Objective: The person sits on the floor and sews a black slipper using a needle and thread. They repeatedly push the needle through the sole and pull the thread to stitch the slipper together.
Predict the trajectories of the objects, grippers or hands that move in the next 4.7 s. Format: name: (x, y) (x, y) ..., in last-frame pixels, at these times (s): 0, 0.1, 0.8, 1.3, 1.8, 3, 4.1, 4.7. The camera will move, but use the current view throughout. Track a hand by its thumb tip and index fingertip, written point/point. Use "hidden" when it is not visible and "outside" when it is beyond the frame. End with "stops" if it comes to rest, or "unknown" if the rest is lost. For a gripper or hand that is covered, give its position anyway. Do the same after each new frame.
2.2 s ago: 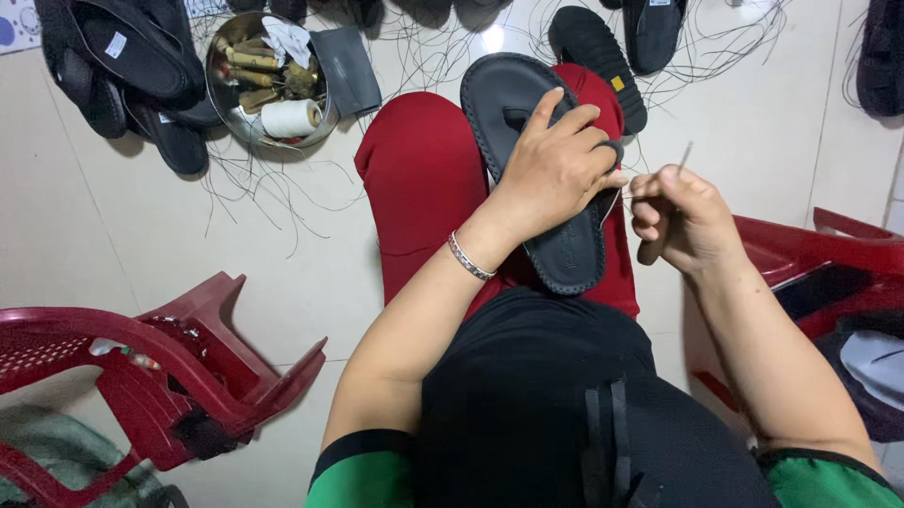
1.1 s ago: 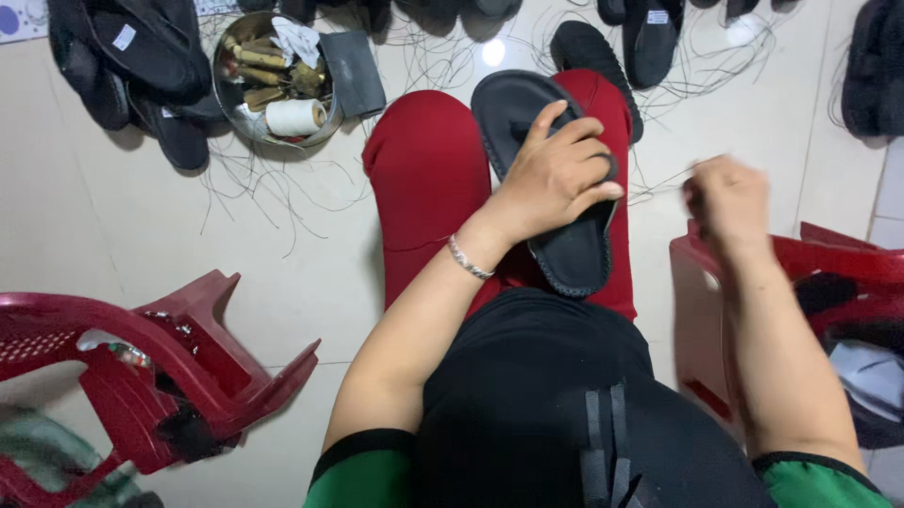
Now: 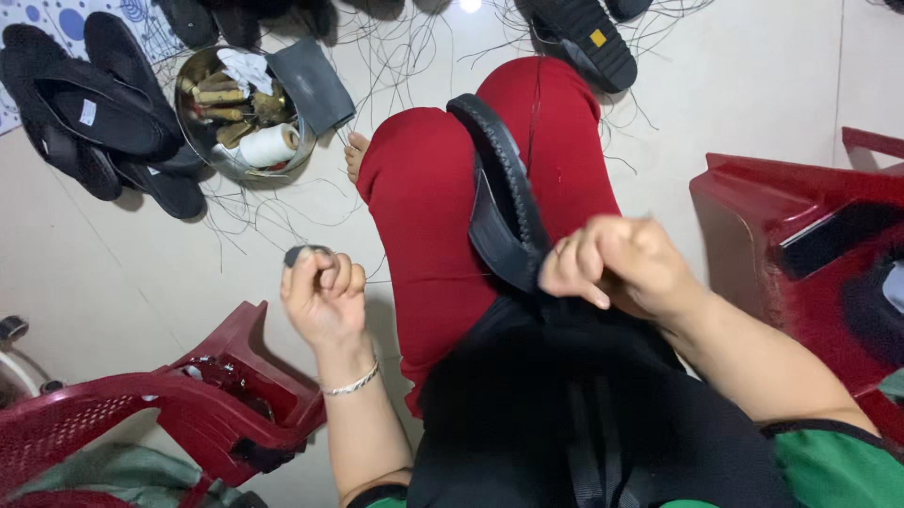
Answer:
wooden-handled sewing awl: (616, 282) (618, 224) (603, 254) (607, 260) (597, 257) (641, 266) hidden (631, 261)
thin black sewing thread: (410, 271) (423, 276) (428, 274) (437, 266) (525, 276) (487, 260) (474, 254) (531, 282)
left hand: (308, 260)/(323, 277) (320, 251)/(333, 266) (548, 289)/(519, 308) (553, 271)/(537, 293) (505, 304)/(499, 307) (475, 264)/(459, 245) (442, 279)/(450, 273) (525, 308)/(483, 315)
right hand: (587, 233)/(590, 270) (607, 191)/(608, 247) (611, 277)/(562, 253) (592, 260)/(570, 245) (570, 265)/(579, 258) (602, 293)/(592, 274) (872, 162)/(865, 141) (593, 272)/(572, 286)

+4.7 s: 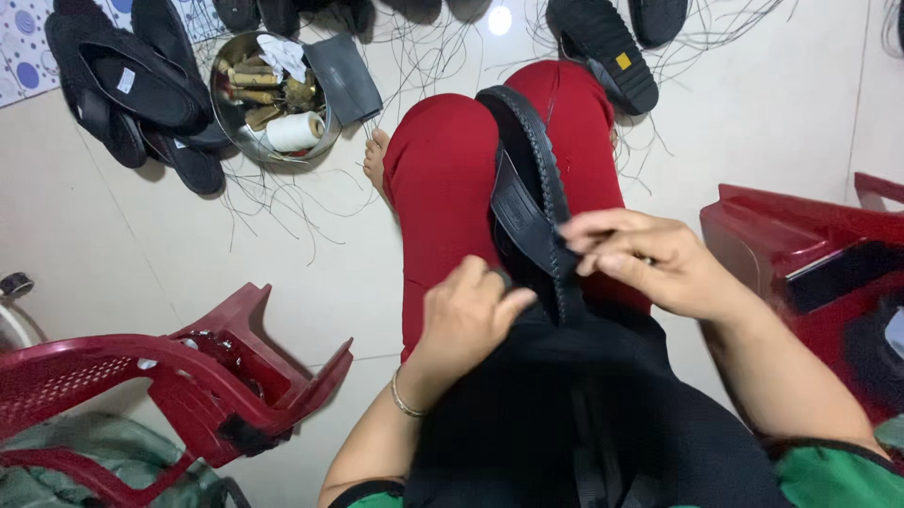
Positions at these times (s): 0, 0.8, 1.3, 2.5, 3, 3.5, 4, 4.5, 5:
black flip-flop slipper: (531, 202) (531, 202) (534, 201) (535, 202) (535, 202) (543, 197) (550, 185) (544, 195) (542, 206)
wooden-handled sewing awl: (643, 260) (676, 234) (621, 248) (599, 248) (732, 239) (667, 268) (657, 215) (685, 210) (660, 253)
thin black sewing thread: (541, 275) (443, 231) (424, 234) (425, 267) (628, 239) (618, 238) (626, 211) (647, 202) (515, 287)
left hand: (533, 302)/(490, 305) (360, 243)/(329, 252) (568, 286)/(528, 209) (515, 258)/(505, 240) (505, 264)/(495, 236) (600, 219)/(570, 223) (638, 183)/(608, 181) (636, 207)/(589, 203) (499, 313)/(490, 316)
right hand: (605, 267)/(582, 281) (640, 249)/(603, 205) (614, 271)/(574, 242) (581, 259)/(575, 230) (717, 256)/(678, 205) (640, 264)/(632, 285) (640, 226)/(654, 237) (684, 170)/(681, 184) (863, 182)/(882, 150)

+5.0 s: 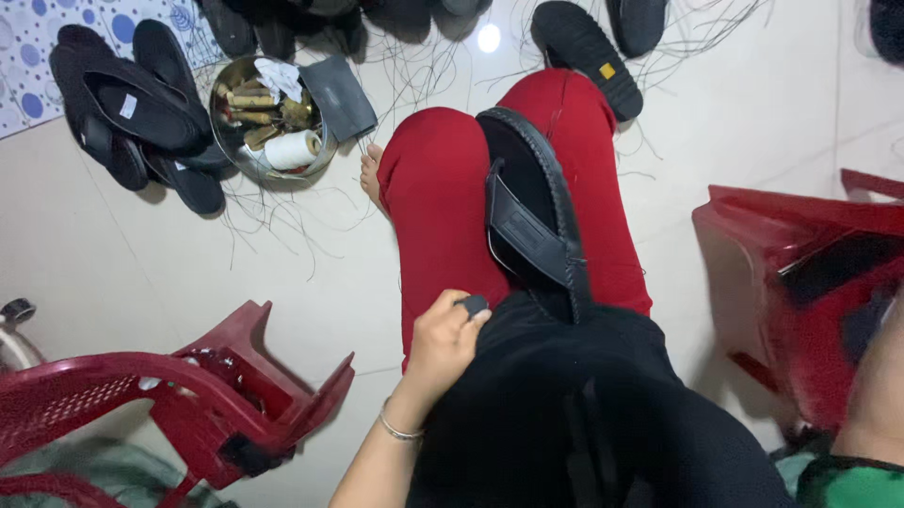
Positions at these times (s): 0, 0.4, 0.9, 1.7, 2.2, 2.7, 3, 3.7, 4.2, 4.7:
black flip-flop slipper: (535, 213) (535, 213) (535, 213) (530, 208) (521, 202) (524, 206) (523, 203) (531, 204) stops
wooden-handled sewing awl: (647, 247) (626, 287) (613, 242) (619, 243) (605, 242) (590, 242) (586, 241) (638, 257) (624, 253) hidden
thin black sewing thread: (508, 289) (469, 275) (416, 263) (435, 269) (437, 266) (524, 270) (427, 301) (497, 253) (519, 256) (417, 256)
left hand: (493, 315)/(485, 318) (362, 273)/(385, 290) (280, 254)/(283, 273) (561, 282)/(541, 293) (558, 266)/(537, 292) (516, 285)/(523, 276) (534, 262)/(514, 241) (468, 264)/(470, 255) (505, 274)/(502, 256) (329, 270)/(323, 258)
right hand: (837, 169)/(852, 137) (599, 298)/(590, 285) (612, 192)/(605, 240) (616, 270)/(578, 244) (584, 254)/(578, 240) (573, 253)/(581, 233) (575, 252)/(572, 231) (600, 267)/(607, 254) (606, 255)/(591, 223) (838, 171)/(840, 146)

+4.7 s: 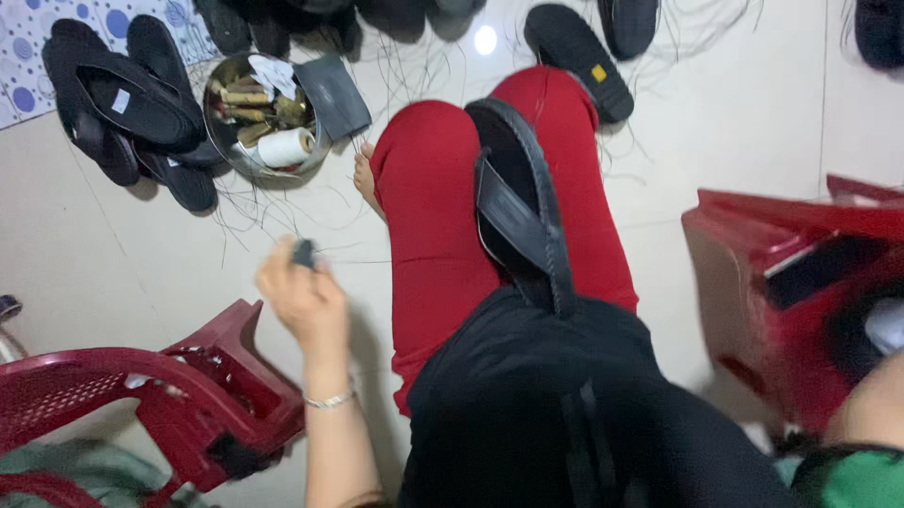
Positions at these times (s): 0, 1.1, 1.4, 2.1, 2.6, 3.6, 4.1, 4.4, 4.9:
black flip-flop slipper: (521, 207) (521, 207) (521, 207) (494, 192) stops
wooden-handled sewing awl: hidden (589, 212) (611, 206) (571, 231) (578, 226) (560, 221) (636, 223) (581, 227) (572, 226)
thin black sewing thread: (410, 260) (503, 267) (506, 277) (408, 244) (409, 248) (389, 242) (393, 249) (403, 249) (407, 256)
left hand: (321, 269)/(316, 257) (525, 303)/(487, 314) (510, 337)/(491, 348) (507, 268)/(497, 258) (517, 265)/(499, 283) (475, 246)/(478, 235) (482, 256)/(468, 234) (497, 259)/(483, 242) (500, 263)/(483, 236)
right hand: (821, 191)/(823, 168) (574, 169)/(566, 216) (590, 161)/(589, 200) (571, 254)/(532, 223) (586, 244)/(534, 221) (541, 235)/(538, 208) (627, 239)/(585, 199) (583, 250)/(550, 223) (564, 241)/(535, 231)

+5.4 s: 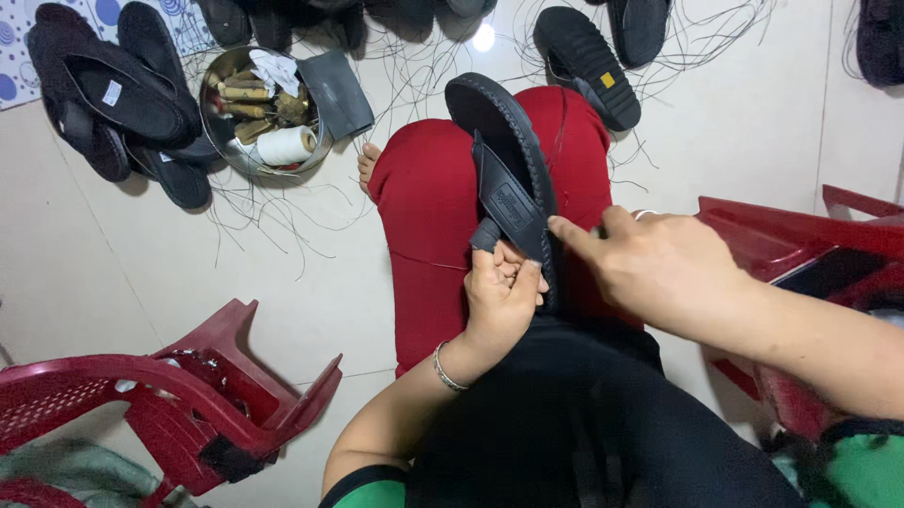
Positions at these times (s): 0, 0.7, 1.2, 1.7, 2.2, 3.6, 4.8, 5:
black flip-flop slipper: (510, 192) (513, 198) (514, 196) (519, 198) (517, 191) (544, 227) (524, 229) (524, 229)
wooden-handled sewing awl: (599, 234) (577, 237) (575, 233) (642, 235) (638, 240) (639, 231) (639, 232) (725, 195)
thin black sewing thread: (428, 261) (419, 263) (420, 264) (478, 247) (585, 213) (594, 224) (431, 270) (434, 281)
left hand: (533, 265)/(515, 235) (515, 260)/(507, 234) (528, 268)/(510, 235) (457, 259)/(448, 242) (548, 220)/(512, 210) (546, 278)/(535, 234) (337, 235)/(340, 245) (324, 253)/(321, 249)
right hand: (607, 258)/(568, 238) (562, 245)/(558, 219) (569, 250)/(561, 220) (612, 257)/(599, 244) (611, 214)/(608, 234) (611, 222)/(616, 218) (609, 196)/(617, 236) (700, 173)/(707, 130)

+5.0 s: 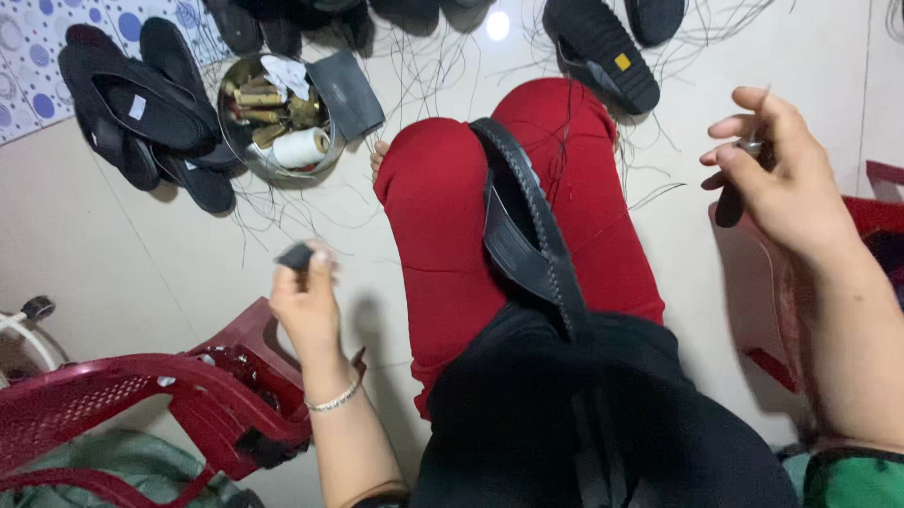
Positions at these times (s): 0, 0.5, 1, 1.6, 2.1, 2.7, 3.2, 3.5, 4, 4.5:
wooden-handled sewing awl: (739, 181) (612, 265) (604, 262) (599, 259) (593, 255) (633, 253) (605, 269) (614, 259) (630, 241) (616, 229)
thin black sewing thread: (441, 279) (434, 267) (434, 269) (500, 277) (504, 260) (485, 262) (495, 271) (428, 263) (547, 314) (526, 300)
left hand: (331, 258)/(329, 254) (538, 280)/(541, 304) (552, 286)/(535, 312) (493, 294)/(477, 299) (506, 281)/(494, 260) (457, 269)/(438, 254) (468, 280)/(456, 262) (357, 274)/(354, 263) (550, 378)/(523, 372) (538, 355)/(496, 367)
right hand: (711, 158)/(718, 112) (609, 292)/(566, 259) (625, 282)/(562, 256) (621, 224)/(597, 201) (570, 264)/(569, 262) (609, 280)/(594, 259) (617, 260)/(611, 263) (893, 47)/outside (597, 260)/(580, 222) (609, 201)/(592, 249)

